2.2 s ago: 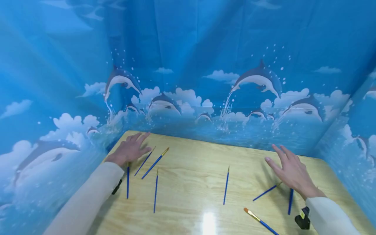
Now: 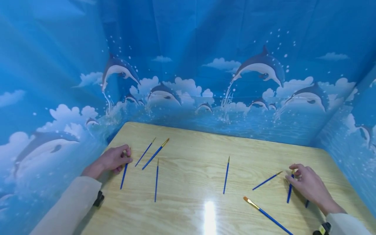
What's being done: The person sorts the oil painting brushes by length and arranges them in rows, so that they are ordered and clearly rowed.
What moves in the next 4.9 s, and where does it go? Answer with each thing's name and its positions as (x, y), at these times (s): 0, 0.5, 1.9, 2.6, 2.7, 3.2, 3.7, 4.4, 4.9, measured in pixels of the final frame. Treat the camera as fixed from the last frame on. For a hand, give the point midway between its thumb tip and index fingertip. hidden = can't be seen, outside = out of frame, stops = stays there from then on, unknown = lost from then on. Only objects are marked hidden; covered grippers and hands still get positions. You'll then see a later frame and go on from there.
long flat blue paintbrush: (291, 183) (291, 183) (296, 179) (292, 172) (290, 172) (266, 169) (229, 171) (204, 183) (202, 184)
right hand: (288, 171) (289, 175) (295, 177) (290, 165) (287, 164) (264, 162) (228, 165) (203, 177) (202, 179)

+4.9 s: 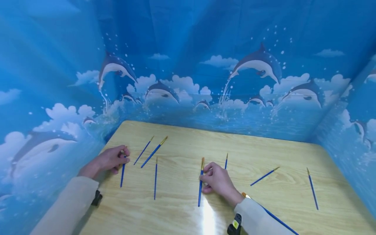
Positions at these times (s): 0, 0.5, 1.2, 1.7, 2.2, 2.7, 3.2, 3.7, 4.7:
right hand: (201, 176) (202, 175) (232, 168) (256, 164) (283, 165) (302, 168) (312, 173) (314, 181) (310, 177)

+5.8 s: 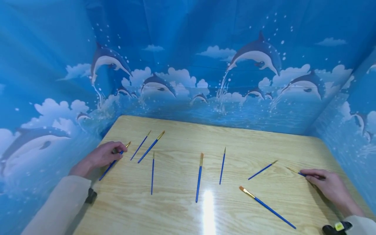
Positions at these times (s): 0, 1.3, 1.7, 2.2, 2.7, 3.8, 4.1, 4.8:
thin fine-tipped blue paintbrush: (308, 176) (307, 172) (299, 171) (270, 160) (243, 146) (213, 137) (212, 141) (213, 142)
right hand: (304, 172) (303, 168) (294, 162) (268, 151) (242, 140) (211, 132) (209, 137) (210, 140)

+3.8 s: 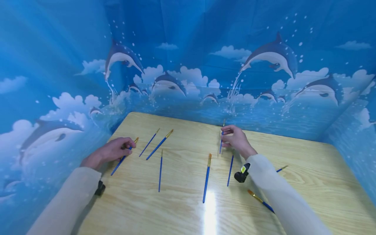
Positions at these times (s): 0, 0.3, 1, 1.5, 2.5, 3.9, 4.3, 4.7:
right hand: (221, 133) (218, 138) (219, 140) (222, 139) (242, 159) (268, 172) (272, 170) (272, 171)

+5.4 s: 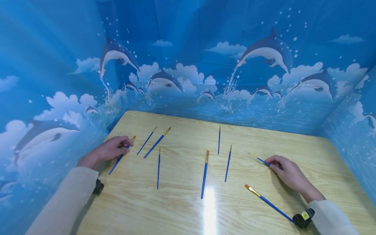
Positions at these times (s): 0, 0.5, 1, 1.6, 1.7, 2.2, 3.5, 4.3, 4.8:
short thin blue paintbrush: (266, 163) (264, 158) (248, 150) (224, 138) (221, 138) (216, 138) (214, 140) stops
right hand: (267, 164) (261, 156) (244, 147) (223, 138) (219, 136) (214, 135) (210, 139) (210, 143) (204, 161)

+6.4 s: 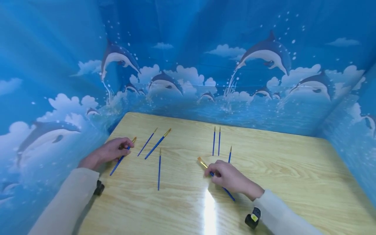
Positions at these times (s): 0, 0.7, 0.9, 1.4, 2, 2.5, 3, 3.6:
long flat blue paintbrush: (216, 178) (213, 188) (212, 190) stops
right hand: (209, 178) (209, 187) (209, 189) (207, 189) (206, 189) (207, 190) (233, 181) (261, 192)

